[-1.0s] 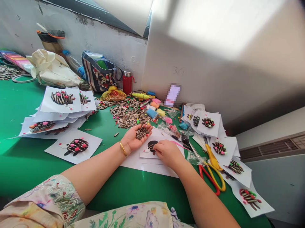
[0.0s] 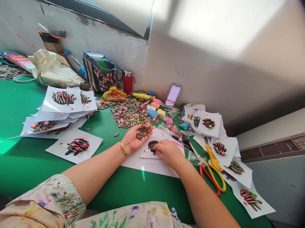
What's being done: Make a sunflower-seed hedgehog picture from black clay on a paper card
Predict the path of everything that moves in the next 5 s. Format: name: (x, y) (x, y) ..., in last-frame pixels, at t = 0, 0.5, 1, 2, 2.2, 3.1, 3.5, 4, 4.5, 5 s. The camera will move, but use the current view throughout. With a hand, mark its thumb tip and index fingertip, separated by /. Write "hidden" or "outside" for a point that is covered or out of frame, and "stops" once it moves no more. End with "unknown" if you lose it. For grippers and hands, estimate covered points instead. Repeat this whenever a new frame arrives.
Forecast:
right hand: (157, 149)/(155, 153) (168, 144)/(159, 136) (164, 139)/(159, 136) (149, 127)/(147, 128) (153, 125)/(151, 127) (151, 136)/(150, 136) (152, 135)/(150, 135) (156, 140)/(154, 139) (153, 141)/(150, 144) (154, 142)/(150, 145)

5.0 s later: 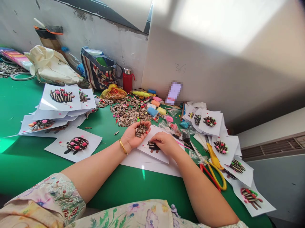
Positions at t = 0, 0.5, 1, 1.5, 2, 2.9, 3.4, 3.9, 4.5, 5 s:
left hand: (142, 123)/(143, 122) (143, 123)/(143, 122) (143, 123)/(144, 123) (146, 124)/(147, 124) (147, 126)/(149, 125) (143, 124)/(144, 122) (143, 124)/(144, 123) (143, 124)/(144, 123) (143, 124)/(145, 123) (146, 125)/(149, 124)
right hand: (154, 141)/(150, 144) (153, 141)/(149, 145) (157, 138)/(151, 138) (155, 130)/(152, 128) (150, 132)/(149, 131) (157, 136)/(157, 137) (153, 139)/(149, 142) (155, 140)/(150, 144) (156, 137)/(151, 137) (148, 135)/(143, 133)

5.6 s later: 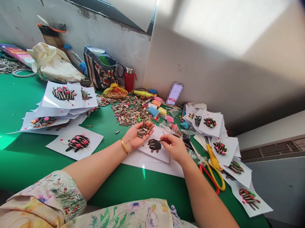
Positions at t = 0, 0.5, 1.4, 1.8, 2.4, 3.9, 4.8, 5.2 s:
right hand: (162, 142)/(159, 140) (161, 149)/(157, 150) (160, 149)/(157, 150) (160, 149)/(157, 150) (159, 150)/(156, 151) (152, 134)/(149, 133) (160, 146)/(157, 147) (161, 146)/(157, 148)

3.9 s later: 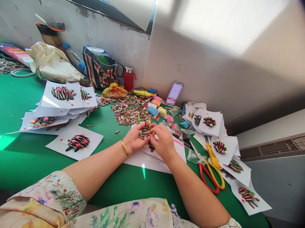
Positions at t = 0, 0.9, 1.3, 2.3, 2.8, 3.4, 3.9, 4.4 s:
right hand: (152, 134)/(149, 133) (160, 146)/(157, 147) (161, 146)/(157, 148) (160, 147)/(155, 150) (149, 141)/(146, 142) (156, 129)/(151, 124) (160, 139)/(159, 140) (160, 144)/(157, 146)

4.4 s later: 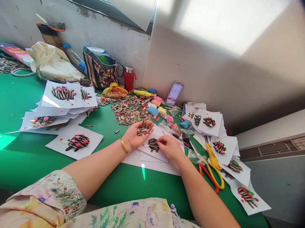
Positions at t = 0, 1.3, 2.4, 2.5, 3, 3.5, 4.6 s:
right hand: (160, 144)/(157, 145) (155, 135)/(153, 135) (161, 141)/(160, 141) (161, 143)/(159, 143) (161, 145)/(157, 146) (160, 145)/(156, 148) (162, 138)/(158, 137)

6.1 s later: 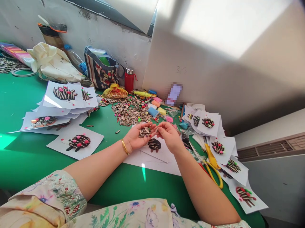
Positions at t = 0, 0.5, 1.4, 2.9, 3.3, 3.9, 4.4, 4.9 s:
right hand: (158, 127)/(158, 128) (161, 139)/(159, 138) (159, 142)/(154, 143) (153, 137)/(151, 138) (161, 133)/(158, 133) (160, 140)/(156, 142) stops

